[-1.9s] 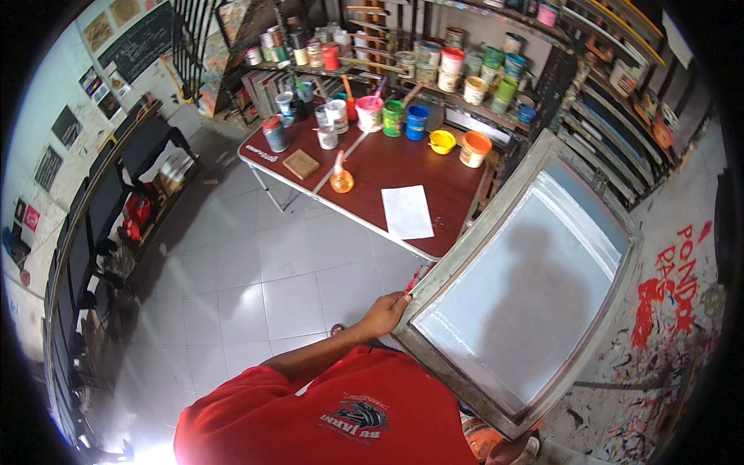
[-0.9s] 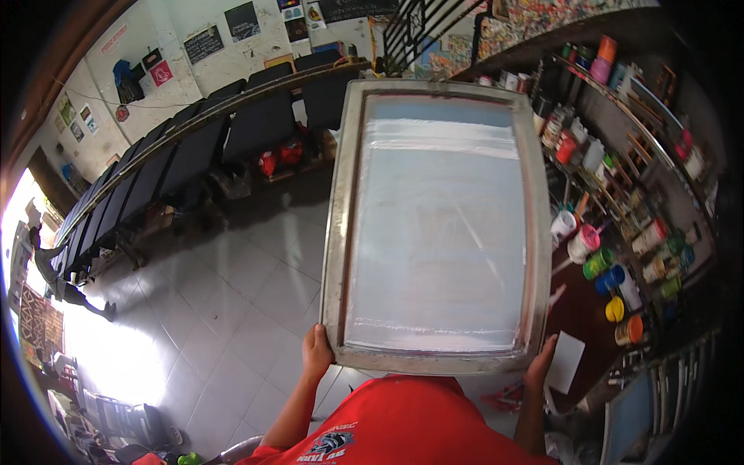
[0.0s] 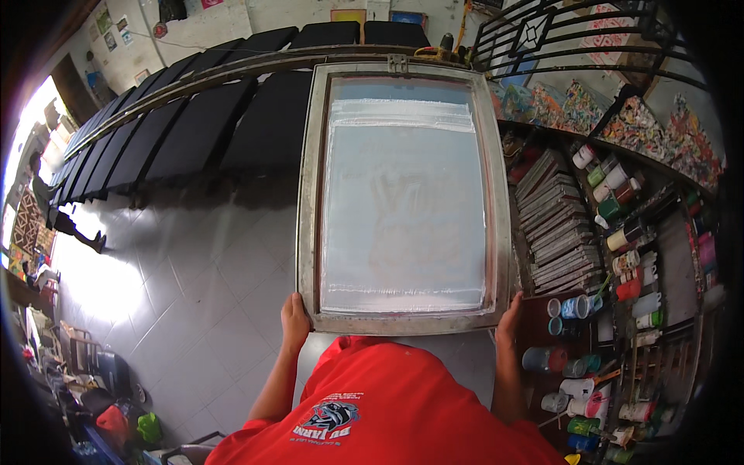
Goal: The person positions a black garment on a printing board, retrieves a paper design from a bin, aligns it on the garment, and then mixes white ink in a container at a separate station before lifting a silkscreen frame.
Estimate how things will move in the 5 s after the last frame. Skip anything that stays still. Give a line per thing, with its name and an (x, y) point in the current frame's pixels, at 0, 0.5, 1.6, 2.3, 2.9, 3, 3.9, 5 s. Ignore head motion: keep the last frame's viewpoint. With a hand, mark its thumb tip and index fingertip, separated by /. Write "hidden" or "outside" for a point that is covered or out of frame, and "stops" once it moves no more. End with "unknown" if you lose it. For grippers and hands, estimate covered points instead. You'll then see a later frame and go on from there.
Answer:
silkscreen frame with white-taped mesh: (403, 195) (407, 135) (415, 110) stops
left hand: (294, 292)/(303, 305) (318, 195)/(324, 210) (333, 156)/(338, 172) (331, 148)/(324, 147) (405, 249)/(405, 247) (413, 271)/(413, 268) (547, 390)/(553, 379) (560, 395)/(564, 370)
right hand: (521, 292)/(515, 290) (501, 208)/(498, 217) (499, 173)/(497, 186) (507, 179)/(493, 184) (421, 354)/(422, 359) (422, 372)/(420, 376) (396, 463)/outside outside

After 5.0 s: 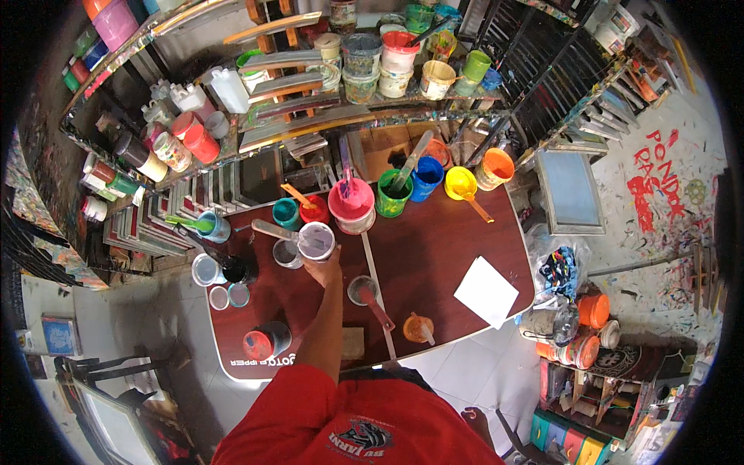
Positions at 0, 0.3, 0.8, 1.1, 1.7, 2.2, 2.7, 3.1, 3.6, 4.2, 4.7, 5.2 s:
white ink tub: (316, 243) (319, 242) (321, 275) (363, 363) (305, 463) outside outside outside outside outside outside outside
metal spatula: (279, 231) (280, 229) (278, 247) (346, 299) outside outside outside outside outside outside outside outside
left hand: (339, 247)/(304, 246) (338, 247)/(308, 245) (348, 275)/(320, 262) (380, 342)/(345, 310) (336, 426)/(303, 399) (311, 455)/(280, 430) (325, 461)/(294, 437) (325, 462)/(290, 440) outside/(307, 438) (325, 464)/(300, 439) (318, 459)/(294, 432) (305, 454)/(277, 436)
right hand: (462, 413)/(466, 409) (465, 410)/(469, 408) (511, 352)/(513, 347) (420, 384)/(417, 327) outside/(278, 447) outside outside outside outside outside outside outside

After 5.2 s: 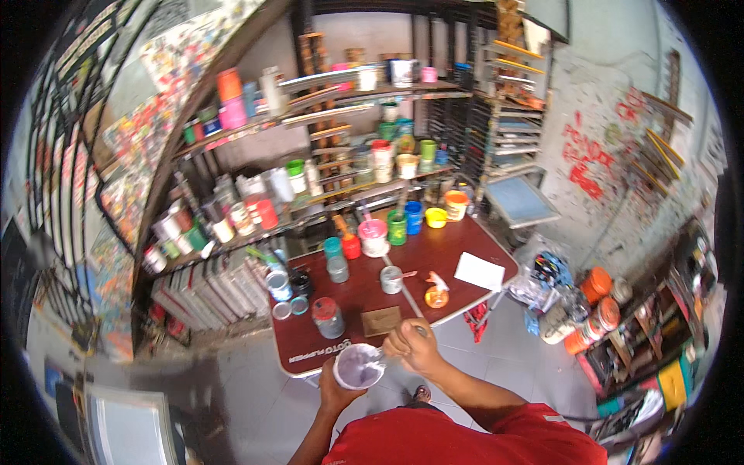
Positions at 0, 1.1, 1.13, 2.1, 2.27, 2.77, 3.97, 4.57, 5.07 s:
white ink tub: (359, 367) (514, 376) (517, 372) (539, 216) (536, 208) (497, 223) (466, 278) (475, 283) (484, 279)
metal spatula: (384, 356) (591, 351) (587, 351) (570, 193) (573, 170) (536, 164) (462, 254) (467, 261) (472, 257)
left hand: (369, 386)/(343, 360) (503, 401)/(495, 367) (506, 396)/(496, 361) (535, 232)/(525, 209) (534, 226)/(521, 202) (504, 238)/(480, 228) (475, 278)/(460, 293) stops
right hand: (407, 321)/(411, 347) (605, 334)/(587, 355) (610, 324)/(593, 348) (597, 176)/(588, 192) (600, 163)/(589, 176) (528, 185)/(519, 187) (404, 148)/(404, 149) (402, 150)/(402, 148) (402, 134)/(402, 134)

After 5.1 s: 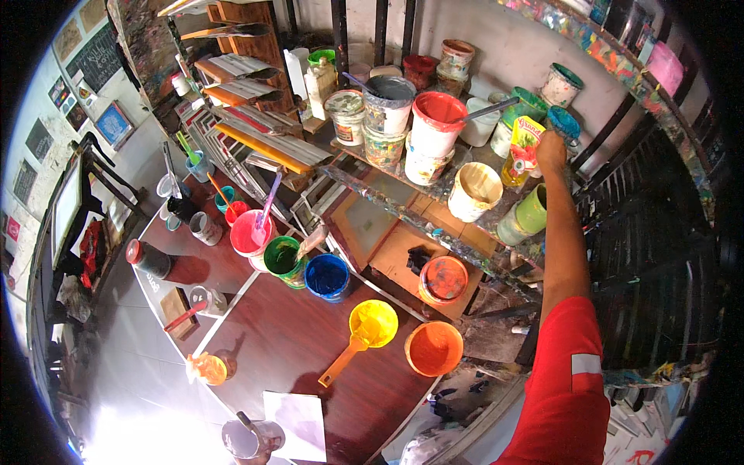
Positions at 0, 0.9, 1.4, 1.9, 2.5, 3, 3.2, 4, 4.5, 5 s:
white ink tub: (251, 439) (256, 372) stops
metal spatula: (249, 424) (271, 377) stops
yellow pouch: (523, 149) (481, 407) outside (302, 435) (300, 425) (302, 421) (302, 421) (288, 418) (289, 416) (294, 413)
left hand: (271, 416)/(252, 405) (277, 385)/(251, 352) (281, 419)/(273, 399) (297, 452)/(310, 437) (292, 446)/(316, 442) (298, 442)/(323, 435) (300, 442)/(325, 437) (286, 445)/(314, 444) (286, 440)/(312, 438) (295, 434)/(320, 431)
right hand: (543, 140)/(544, 141) (532, 442)/(527, 422) outside (265, 462)/(263, 452) (256, 428)/(256, 420) (250, 420)/(250, 413) (248, 418)/(247, 411) (233, 406)/(234, 398) stops

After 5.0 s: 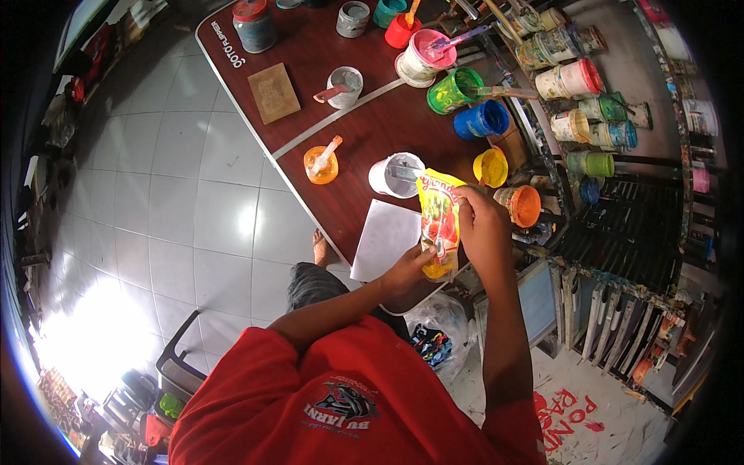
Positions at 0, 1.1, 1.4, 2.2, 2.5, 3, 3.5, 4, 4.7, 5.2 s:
yellow pouch: (441, 222) (446, 231) (472, 235) (492, 242) stops
white paper sheet: (385, 241) (385, 241) (385, 241) (385, 241) (385, 241) (385, 241) (387, 243) (396, 251) (381, 283) (262, 172)
left hand: (434, 245)/(444, 247) (424, 242)/(411, 217) (400, 239)/(381, 216) (369, 219)/(344, 202) (350, 202)/(346, 204) (344, 201)/(340, 202) (313, 198)/(360, 211) (257, 268)/(255, 269) (274, 130)/(278, 74) (260, 122)/(281, 73)
right hand: (465, 200)/(461, 191) (478, 250)/(480, 244) (486, 255)/(486, 250) (492, 261)/(495, 259) (490, 259)/(496, 255) (407, 281)/(419, 278) (391, 274)/(404, 273) (395, 279)/(410, 279) (376, 324)/(384, 324) (285, 249)/(297, 251)

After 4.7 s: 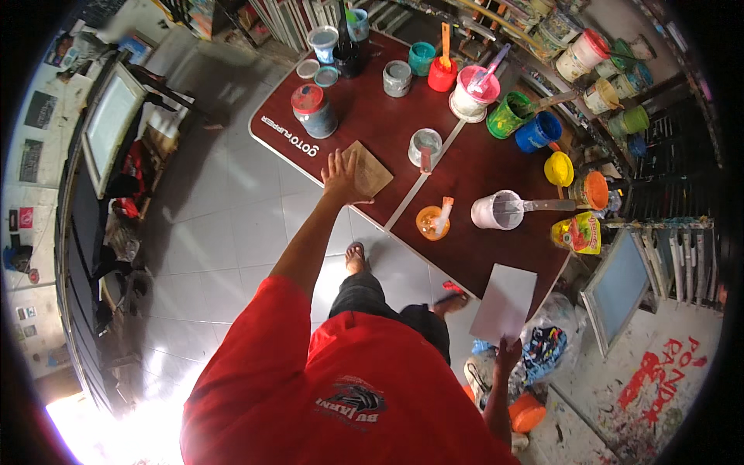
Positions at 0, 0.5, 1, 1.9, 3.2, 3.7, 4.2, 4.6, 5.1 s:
white ink tub: (498, 210) (498, 210) (498, 210) (498, 211) (309, 359) (250, 358) (201, 352) (237, 343) (230, 333)
metal spatula: (538, 206) (538, 206) (538, 206) (528, 201) outside outside outside outside outside
white paper sheet: (505, 303) (399, 249) (366, 172) (372, 169) hidden hidden hidden hidden hidden
left hand: (370, 202)/(354, 150) (354, 199)/(354, 149) (352, 200)/(350, 150) (486, 240)/(468, 197) (367, 296)/(334, 252) (275, 293)/(229, 267) (260, 313)/(192, 274) (281, 299)/(215, 268) (269, 285)/(203, 267)
right hand: (504, 339)/(510, 337) (427, 304)/(435, 301) (381, 209)/(394, 206) (551, 190)/(549, 188) outside outside outside outside outside

